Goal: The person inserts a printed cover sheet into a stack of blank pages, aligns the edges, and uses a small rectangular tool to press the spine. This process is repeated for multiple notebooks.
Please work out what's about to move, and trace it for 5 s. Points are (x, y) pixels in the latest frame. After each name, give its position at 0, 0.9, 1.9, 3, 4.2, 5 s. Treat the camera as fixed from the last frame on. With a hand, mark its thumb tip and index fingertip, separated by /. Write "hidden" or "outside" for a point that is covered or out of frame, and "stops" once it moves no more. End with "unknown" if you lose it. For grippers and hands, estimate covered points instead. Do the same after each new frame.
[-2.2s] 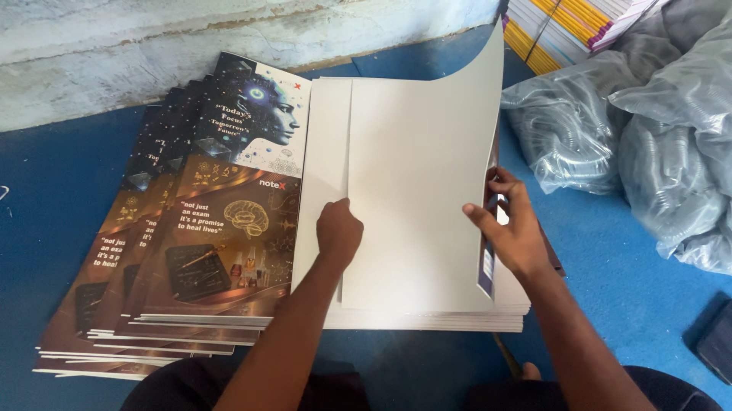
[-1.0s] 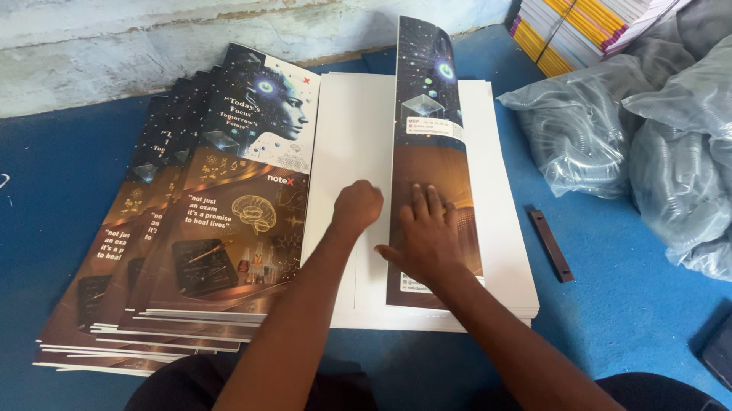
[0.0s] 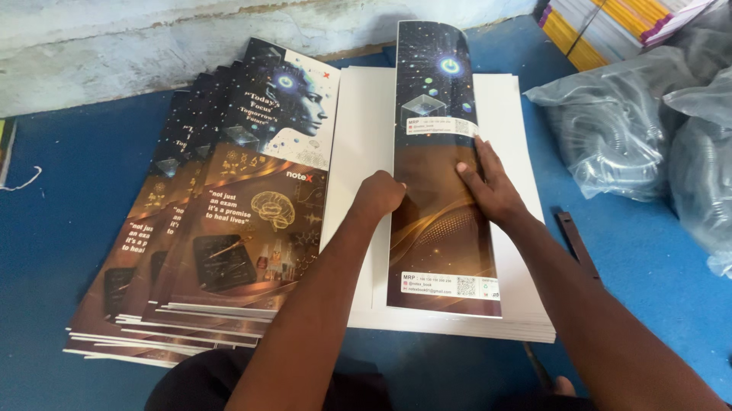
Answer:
printed notebook cover with blank pages: (440, 177) (432, 182) (429, 183) (429, 180) (422, 184) (423, 181)
small dark brown rectangular pressing tool: (578, 247) (578, 247) (578, 247) (578, 247) (578, 217) (460, 203)
left hand: (405, 186)/(387, 188) (390, 195)/(366, 181) (387, 195)/(368, 182) (415, 219)/(412, 165) (406, 222)/(408, 180) (405, 204)/(409, 169)
right hand: (460, 167)/(478, 137) (437, 179)/(463, 144) (432, 182)/(459, 148) (435, 191)/(452, 165) (574, 218)/(577, 194) (473, 212)/(450, 201)

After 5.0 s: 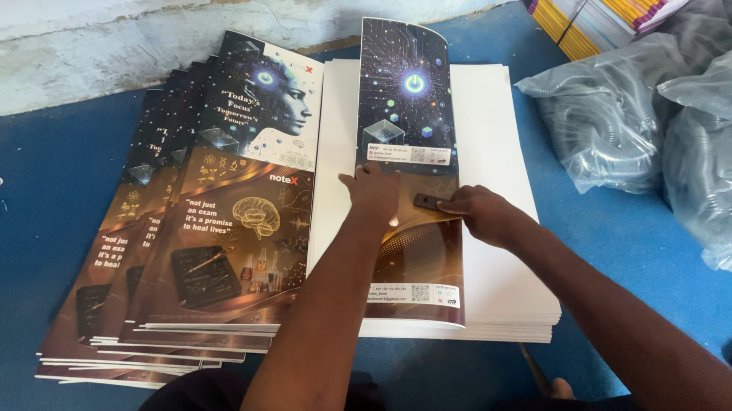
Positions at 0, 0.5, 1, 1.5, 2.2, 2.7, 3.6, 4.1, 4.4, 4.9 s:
printed notebook cover with blank pages: (409, 183) (408, 181) (409, 183) (410, 180) (406, 171) (404, 171) (404, 176) (404, 167) stops
small dark brown rectangular pressing tool: (446, 207) (452, 190) (448, 151) (444, 114) (442, 79) (442, 74) (442, 133) (434, 158) stops
left hand: (391, 207)/(395, 170) (392, 199)/(392, 170) (392, 196)/(395, 171) (391, 200)/(396, 168) (390, 214)/(392, 164) (387, 211)/(390, 165) (391, 217)/(394, 165) (394, 207)/(388, 158) (394, 206)/(387, 165) (382, 219)/(387, 168)
right hand: (461, 215)/(437, 204) (476, 204)/(446, 193) (467, 162)/(444, 156) (455, 123)/(443, 121) (457, 93)/(442, 86) (463, 89)/(445, 78) (468, 144)/(440, 131) (444, 169)/(432, 156) (449, 173)/(435, 159) (456, 174)/(435, 160)

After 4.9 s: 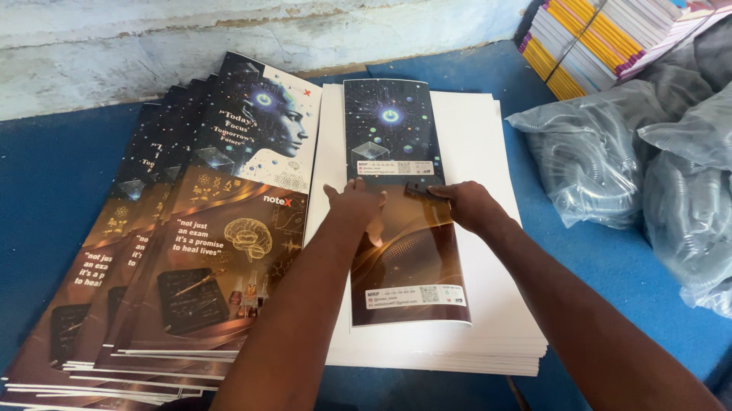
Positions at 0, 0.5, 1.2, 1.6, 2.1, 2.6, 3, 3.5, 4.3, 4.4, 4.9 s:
printed notebook cover with blank pages: (398, 192) (401, 192) (399, 192) (398, 193) (398, 195) (400, 194) (399, 198) (399, 203) (401, 207) (403, 206) (397, 208)
small dark brown rectangular pressing tool: (433, 192) (441, 210) (444, 252) (447, 285) (451, 321) (457, 330) (514, 257) (560, 256) (564, 269) stops
left hand: (377, 246)/(383, 194) (374, 244)/(385, 192) (376, 223)/(383, 188) (372, 247)/(382, 189) (372, 246)/(382, 189) (370, 245)/(384, 189) (369, 252)/(383, 193) (367, 255)/(384, 198) (374, 233)/(370, 213) (381, 228)/(375, 218) (457, 237)/(409, 197)
right hand: (452, 203)/(431, 188) (460, 219)/(436, 204) (465, 263)/(436, 244) (472, 301)/(439, 275) (481, 334)/(443, 312) (484, 341)/(452, 321) (520, 276)/(511, 255) (557, 269)/(559, 251) (453, 269)/(464, 252) (453, 272)/(465, 253) (465, 290)/(430, 246)

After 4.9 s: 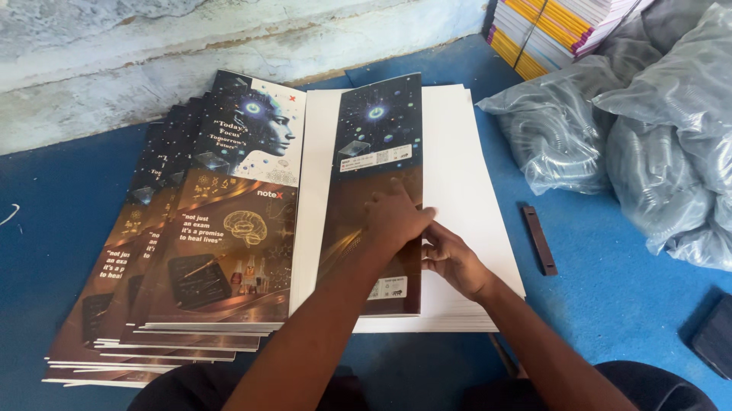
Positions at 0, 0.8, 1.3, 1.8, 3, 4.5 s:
printed notebook cover with blank pages: (375, 192) (289, 177) (233, 188) (229, 195) stops
left hand: (432, 213)/(389, 183) (286, 162)/(276, 152) (209, 177)/(197, 173) (201, 196)/(171, 176) (320, 232)/(298, 217) (316, 214)/(303, 208)
right hand: (436, 256)/(407, 223) (425, 256)/(430, 226) (474, 242)/(511, 229) (473, 236)/(497, 246) (487, 236)/(502, 248) (513, 220)/(521, 203)

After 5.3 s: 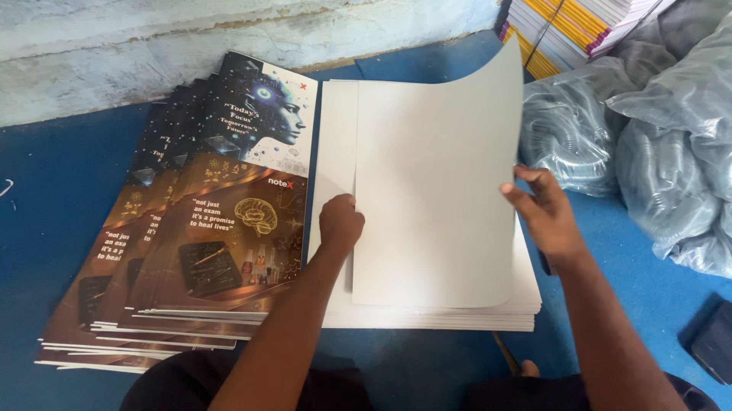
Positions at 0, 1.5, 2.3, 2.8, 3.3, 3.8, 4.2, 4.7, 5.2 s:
printed notebook cover with blank pages: (437, 192) (424, 181) (417, 180) (416, 186) (414, 188) (412, 188) (412, 190) (413, 187) (411, 184)
left hand: (355, 212)/(353, 207) (370, 219)/(375, 213) (382, 196)/(368, 200) (379, 201)/(354, 191) (373, 202)/(354, 192) (369, 202)/(353, 192) (366, 191)/(365, 176) (384, 213)/(385, 197) (404, 227)/(398, 173)
right hand: (506, 188)/(511, 176) (393, 235)/(391, 205) (424, 180)/(442, 150) (420, 189)/(438, 158) (415, 194)/(432, 162) (412, 197)/(429, 163) (411, 198)/(428, 166) (411, 199)/(426, 172) (409, 202)/(425, 176)

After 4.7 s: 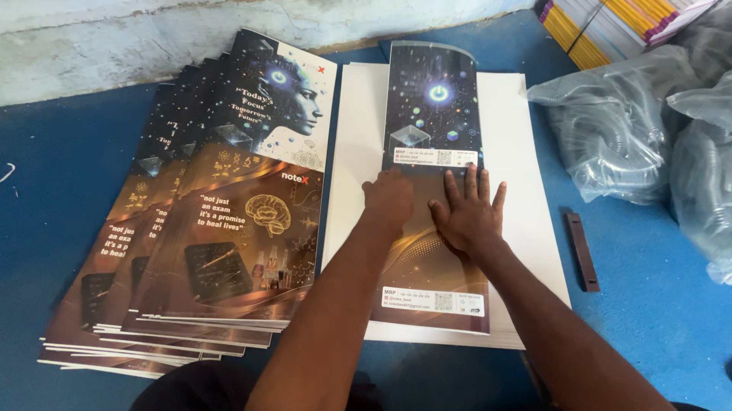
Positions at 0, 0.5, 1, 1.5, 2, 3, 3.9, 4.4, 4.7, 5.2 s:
printed notebook cover with blank pages: (433, 186) (432, 182) (433, 183) (427, 187) (427, 186) (426, 184) (426, 181) (427, 177) stops
small dark brown rectangular pressing tool: (582, 251) (582, 251) (582, 251) (585, 232) (584, 226) (468, 191) (467, 119) (462, 90) (461, 78) (460, 98)
left hand: (402, 215)/(403, 197) (425, 234)/(420, 172) (420, 238)/(417, 182) (415, 242)/(411, 184) (416, 240)/(411, 183) (415, 239)/(411, 180) (419, 235)/(413, 176) (420, 233)/(413, 176) (419, 229)/(412, 172) (421, 227)/(412, 172)
right hand: (433, 203)/(451, 172) (431, 205)/(448, 175) (480, 202)/(484, 184) (577, 242)/(584, 220) (581, 237)/(582, 203) (488, 208)/(459, 192) (480, 131)/(460, 121) (472, 107)/(458, 94) (468, 88)/(456, 80) (485, 107)/(460, 91)

